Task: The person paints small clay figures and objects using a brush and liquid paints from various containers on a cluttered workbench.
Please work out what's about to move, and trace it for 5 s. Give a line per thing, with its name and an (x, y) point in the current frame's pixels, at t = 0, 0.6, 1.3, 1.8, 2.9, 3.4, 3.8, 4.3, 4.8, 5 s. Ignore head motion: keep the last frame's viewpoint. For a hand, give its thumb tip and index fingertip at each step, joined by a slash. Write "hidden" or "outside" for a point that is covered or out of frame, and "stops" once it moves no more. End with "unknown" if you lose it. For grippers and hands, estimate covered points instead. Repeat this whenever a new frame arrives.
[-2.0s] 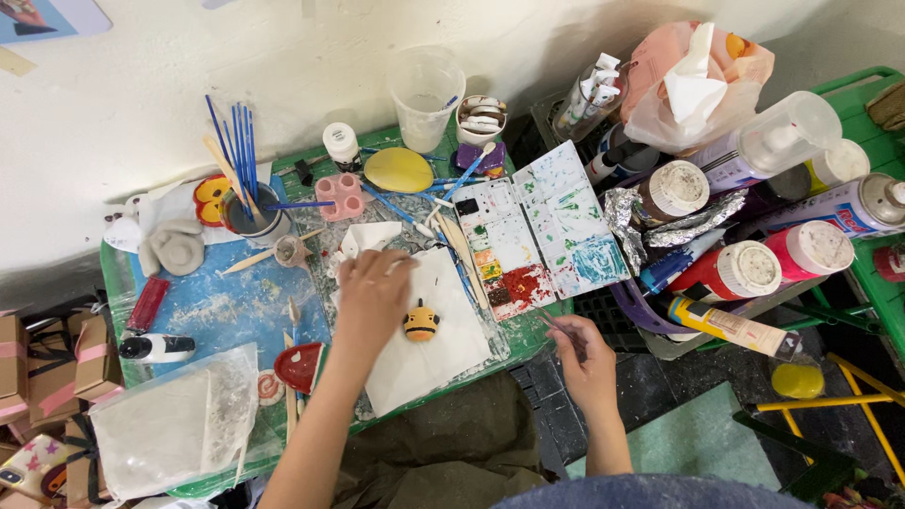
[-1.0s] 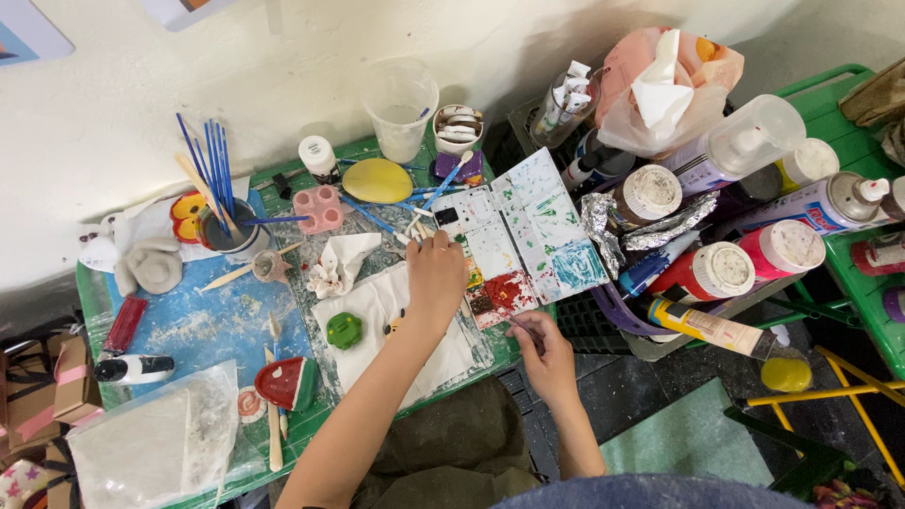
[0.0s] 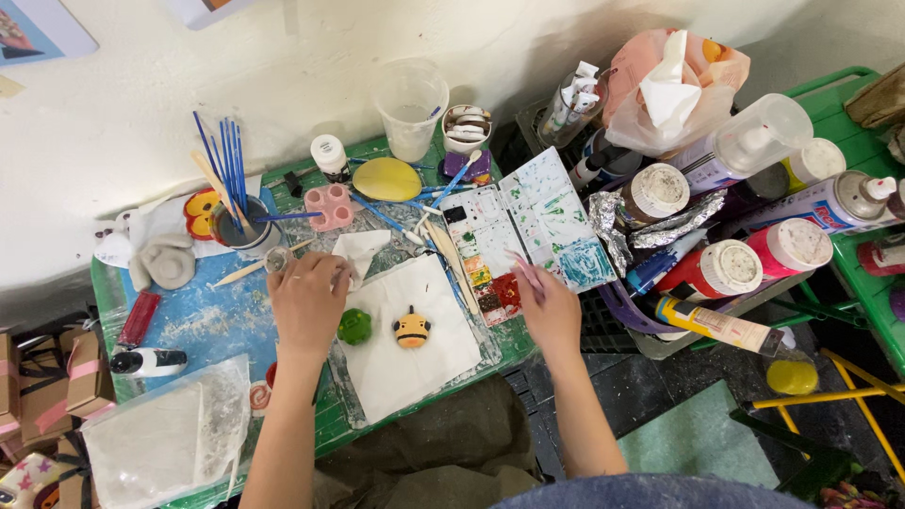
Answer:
thin pink-handled paintbrush: (527, 273) (502, 260) (504, 264) (506, 273) (513, 258) (510, 240) (511, 241) (362, 257) (378, 251) (423, 249)
left hand: (346, 273)/(342, 269) (489, 350)/(470, 307) (477, 343)/(460, 308) (488, 338)/(469, 304) (484, 293)/(486, 276) (474, 286)/(477, 278) (456, 280)/(456, 276) (343, 277)/(335, 273) (333, 277)/(330, 279) (335, 282)/(330, 279)
right hand: (519, 277)/(527, 283) (489, 268)/(499, 267) (495, 271)/(505, 269) (499, 280)/(504, 277) (505, 266)/(510, 266) (508, 252)/(514, 251) (504, 250)/(510, 255) (358, 266)/(367, 259) (379, 262)/(384, 250) (416, 257)/(419, 248)

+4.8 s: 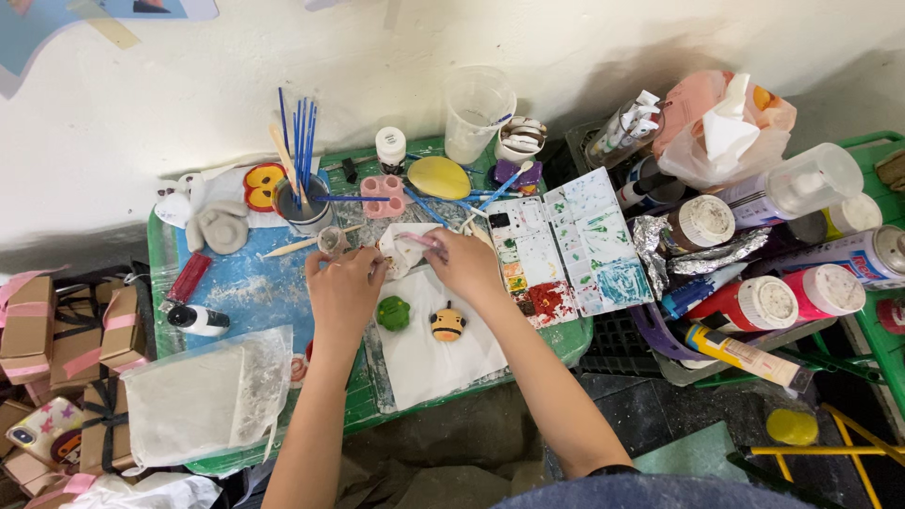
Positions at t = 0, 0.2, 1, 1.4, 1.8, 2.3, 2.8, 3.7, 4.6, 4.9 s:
thin pink-handled paintbrush: (423, 242) (471, 245) (567, 270) (567, 271) (560, 273) (550, 283) (549, 281) (409, 260) (504, 268) (551, 284)
left hand: (380, 261)/(376, 263) (384, 266)/(379, 263) (519, 349)/(514, 316) (520, 347)/(513, 316) (520, 346)/(514, 316) (520, 346)/(513, 318) (520, 347)/(513, 319) (382, 297)/(359, 264) (391, 276)/(380, 255) (485, 318)/(479, 293)
right hand: (423, 253)/(428, 242) (464, 252)/(467, 243) (565, 283)/(554, 273) (568, 284)/(556, 273) (559, 285)/(548, 275) (556, 280)/(548, 277) (554, 278)/(546, 275) (418, 263)/(416, 259) (500, 278)/(494, 266) (557, 287)/(552, 278)

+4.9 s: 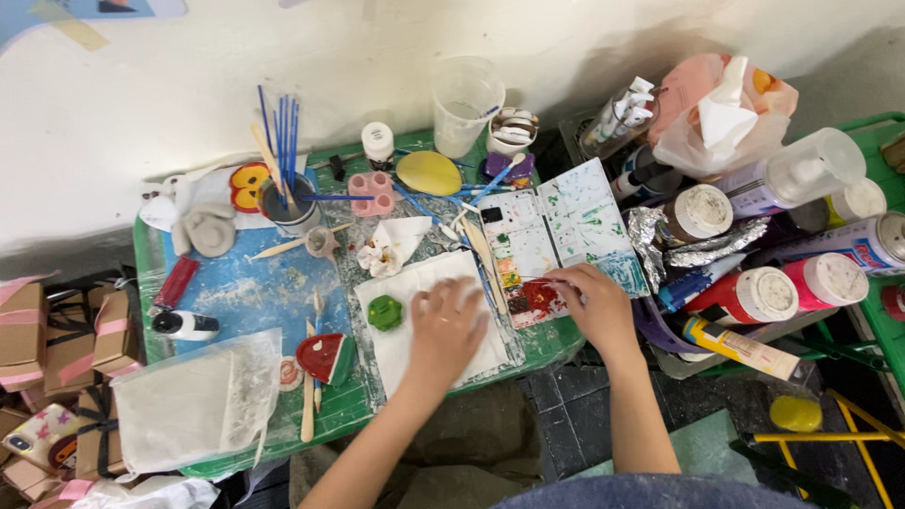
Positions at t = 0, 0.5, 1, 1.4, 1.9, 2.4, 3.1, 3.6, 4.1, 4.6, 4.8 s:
thin pink-handled paintbrush: (552, 281) (542, 282) (538, 281) (536, 280) (553, 278) (512, 267) (417, 258) (436, 263) (607, 318) (564, 325) (499, 304)
left hand: (484, 317)/(478, 292) (519, 340)/(508, 307) (518, 340)/(509, 309) (517, 340)/(508, 309) (517, 339)/(506, 309) (492, 333)/(485, 301) (394, 265)/(386, 247) (396, 266)/(388, 251) (412, 283)/(402, 260) (444, 309)/(438, 289) (384, 278)/(365, 252)
right hand: (558, 284)/(552, 275) (550, 283)/(545, 277) (545, 281)/(540, 280) (542, 279)/(537, 277) (558, 281)/(554, 277) (515, 271)/(507, 263) (421, 264)/(419, 259) (441, 271)/(444, 268) (611, 314)/(597, 309) (577, 322)/(562, 312) (511, 287)/(495, 291)

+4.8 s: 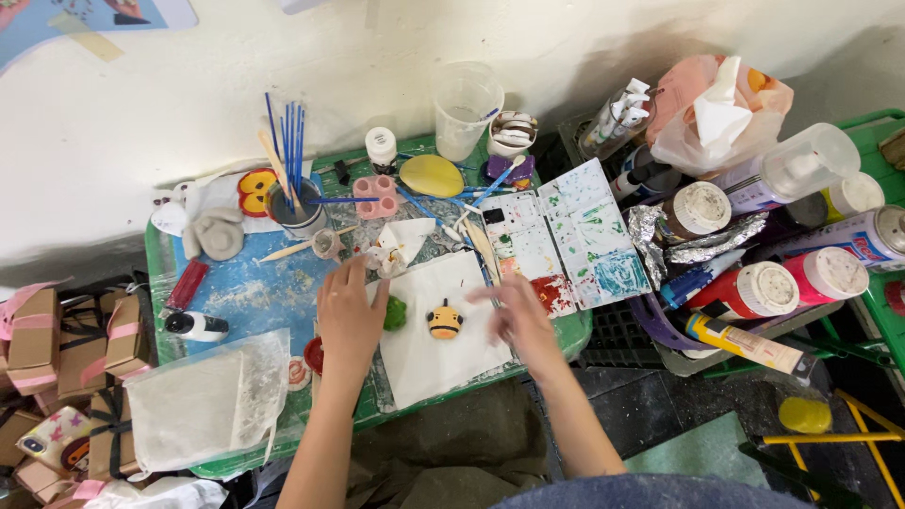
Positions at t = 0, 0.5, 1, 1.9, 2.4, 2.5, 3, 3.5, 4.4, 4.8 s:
thin pink-handled paintbrush: (499, 304) (391, 251) (443, 231) (393, 244) (374, 240) (391, 241) (503, 331) (452, 351) (514, 322) (530, 259)
crumpled paint-stained white tissue: (400, 245) (396, 243) (399, 245) (377, 251) (371, 237) (379, 241) (385, 251) stops
left hand: (385, 281)/(366, 256) (390, 274)/(375, 256) (391, 273)/(377, 258) (389, 274)/(359, 233) (388, 263)/(385, 258) (391, 265)/(387, 263) (413, 300)/(404, 276) (436, 341)/(438, 329) (425, 378)/(424, 371) (493, 310)/(485, 281)
right hand: (510, 287)/(494, 291) (405, 262)/(414, 251) (439, 236)/(444, 213) (395, 253)/(398, 235) (395, 255)/(394, 242) (398, 263)/(401, 246) (501, 346)/(503, 359) (466, 361)/(458, 362) (503, 330)/(494, 324) (527, 253)/(520, 245)

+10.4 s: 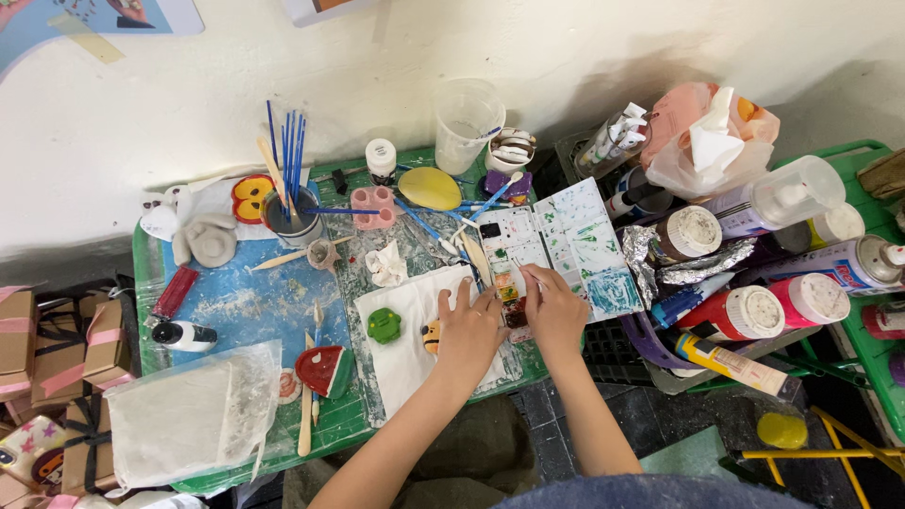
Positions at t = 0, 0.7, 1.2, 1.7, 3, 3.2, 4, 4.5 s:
thin pink-handled paintbrush: (529, 276) (552, 309) (549, 288) (540, 313) (525, 275) (512, 285) (532, 264) (531, 266)
left hand: (503, 334)/(493, 304) (483, 293)/(480, 287) (389, 255)/(384, 251) (480, 306)/(480, 307) (498, 345)/(501, 320) stops
right hand: (525, 273)/(526, 271) (539, 308)/(531, 302) (544, 287)/(539, 279) (527, 313)/(519, 302) (516, 273)/(511, 269) (507, 279)/(503, 272) (524, 260)/(517, 258) (520, 263)/(514, 262)

